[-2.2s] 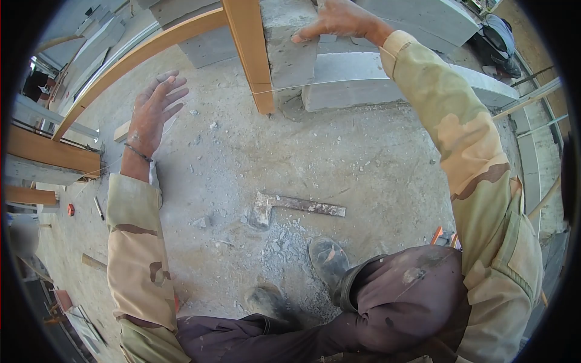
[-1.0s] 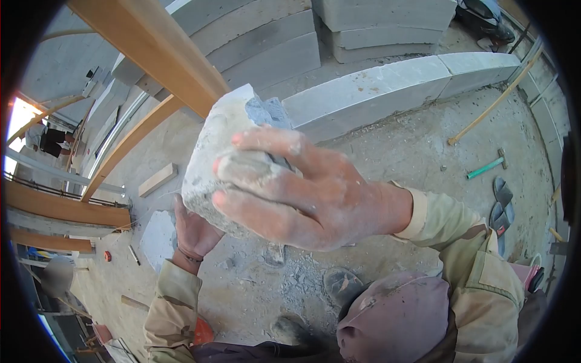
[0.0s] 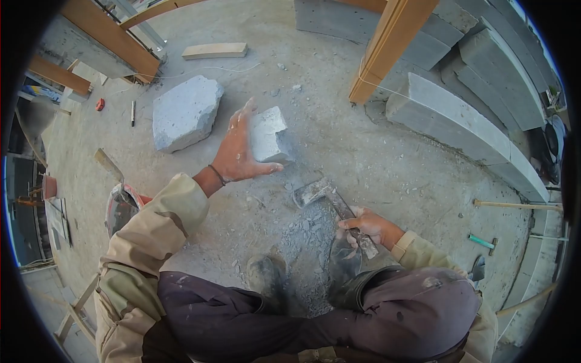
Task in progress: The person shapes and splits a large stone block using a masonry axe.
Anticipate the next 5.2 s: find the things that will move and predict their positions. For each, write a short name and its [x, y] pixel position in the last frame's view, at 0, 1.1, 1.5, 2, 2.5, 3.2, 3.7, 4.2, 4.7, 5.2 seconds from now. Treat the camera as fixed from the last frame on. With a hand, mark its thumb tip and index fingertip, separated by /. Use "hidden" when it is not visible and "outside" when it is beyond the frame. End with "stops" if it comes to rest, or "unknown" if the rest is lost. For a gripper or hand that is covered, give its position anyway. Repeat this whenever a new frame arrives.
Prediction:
small grey-white stone block: [271, 136] [280, 142] [280, 142] [280, 142] [280, 143] [283, 147] [284, 148] stops
metal masonry axe: [334, 204] [378, 83] [384, 81] [331, 121] [324, 143] [333, 111] [320, 127] [339, 92] [322, 133] [319, 127]
left hand: [276, 160]/[252, 104] [289, 169]/[259, 126] [289, 167]/[259, 126] [288, 168]/[259, 125] [287, 166]/[258, 124] [285, 169]/[264, 124] [285, 171]/[264, 125] stops
right hand: [340, 218]/[342, 220] [360, 165]/[367, 161] [358, 164]/[367, 162] [348, 171]/[356, 163] [338, 173]/[349, 170] [348, 168]/[356, 168] [345, 163]/[354, 164] [353, 159]/[359, 159] [341, 166]/[349, 166] [339, 170]/[348, 172]

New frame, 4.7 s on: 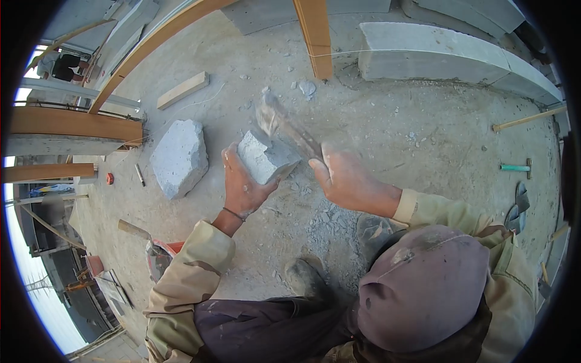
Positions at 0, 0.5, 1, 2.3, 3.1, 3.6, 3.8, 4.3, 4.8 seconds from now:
metal masonry axe: [289, 130] [286, 125] [289, 87] [294, 107] [297, 97] [315, 83] [287, 121] [294, 89] [299, 129]
right hand: [312, 158]/[324, 153] [313, 162]/[326, 158] [314, 153]/[324, 149] [318, 147]/[329, 147] [322, 153]/[332, 147] [324, 154]/[332, 154] [319, 161]/[330, 159] [321, 154]/[332, 153] [313, 149]/[323, 148]

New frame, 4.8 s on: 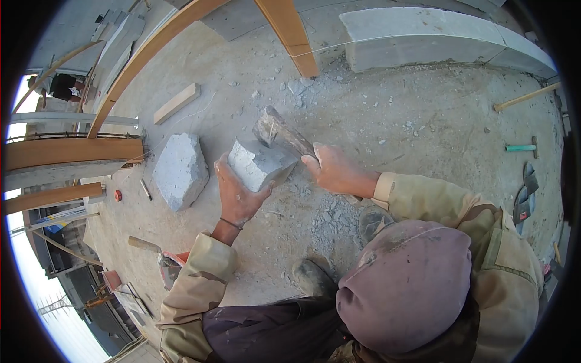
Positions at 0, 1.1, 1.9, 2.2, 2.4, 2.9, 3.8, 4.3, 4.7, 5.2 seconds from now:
metal masonry axe: [285, 134] [287, 132] [304, 155] [299, 131] [287, 135] [297, 136] [312, 145] [300, 136] [305, 145] [299, 141]
right hand: [301, 154]/[313, 150] [307, 158]/[319, 157] [321, 172]/[331, 172] [317, 175]/[328, 176] [314, 168]/[329, 170] [317, 174]/[329, 175] [330, 182]/[337, 188] [317, 166]/[326, 168] [317, 161]/[329, 166] [315, 167]/[327, 171]

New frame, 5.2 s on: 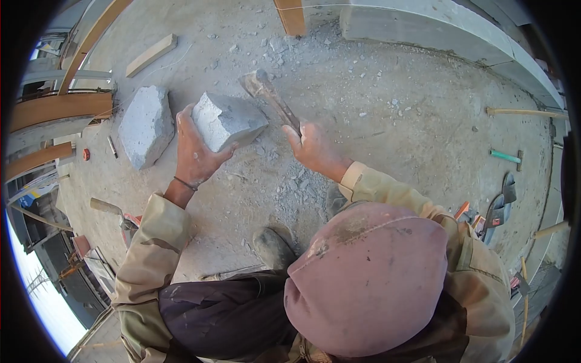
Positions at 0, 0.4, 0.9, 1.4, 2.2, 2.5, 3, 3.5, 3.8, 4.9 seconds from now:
small grey-white stone block: [228, 122] [228, 121] [221, 129] [324, 22] outside outside outside outside outside [307, 98]
metal masonry axe: [272, 100] [281, 113] [326, 116] [336, 122] [336, 122] [336, 122] [336, 122] [336, 122] [336, 122] hidden
left hand: [232, 144]/[195, 104] [231, 144]/[195, 104] [223, 158]/[207, 101] [340, 65]/outside [166, 43]/[162, 40] [175, 39]/[172, 35] [184, 42]/[179, 35] [193, 40]/[187, 31] [195, 42]/[188, 32] [192, 43]/[287, 55]
right hand: [286, 130]/[299, 136] [292, 140]/[307, 146] [350, 143]/[364, 123] [356, 83]/outside unknown

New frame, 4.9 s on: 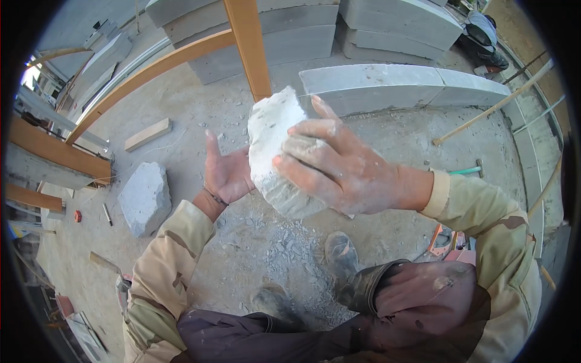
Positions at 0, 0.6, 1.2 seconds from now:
small grey-white stone block: [286, 154] [212, 191] [215, 187]
metal masonry axe: hidden [296, 184] [277, 160]
left hand: [210, 128]/[269, 139] [221, 206]/[192, 173] [233, 203]/[196, 183]
right hand: [306, 181]/[280, 169] [321, 208]/[328, 190] [300, 194]/[309, 190]

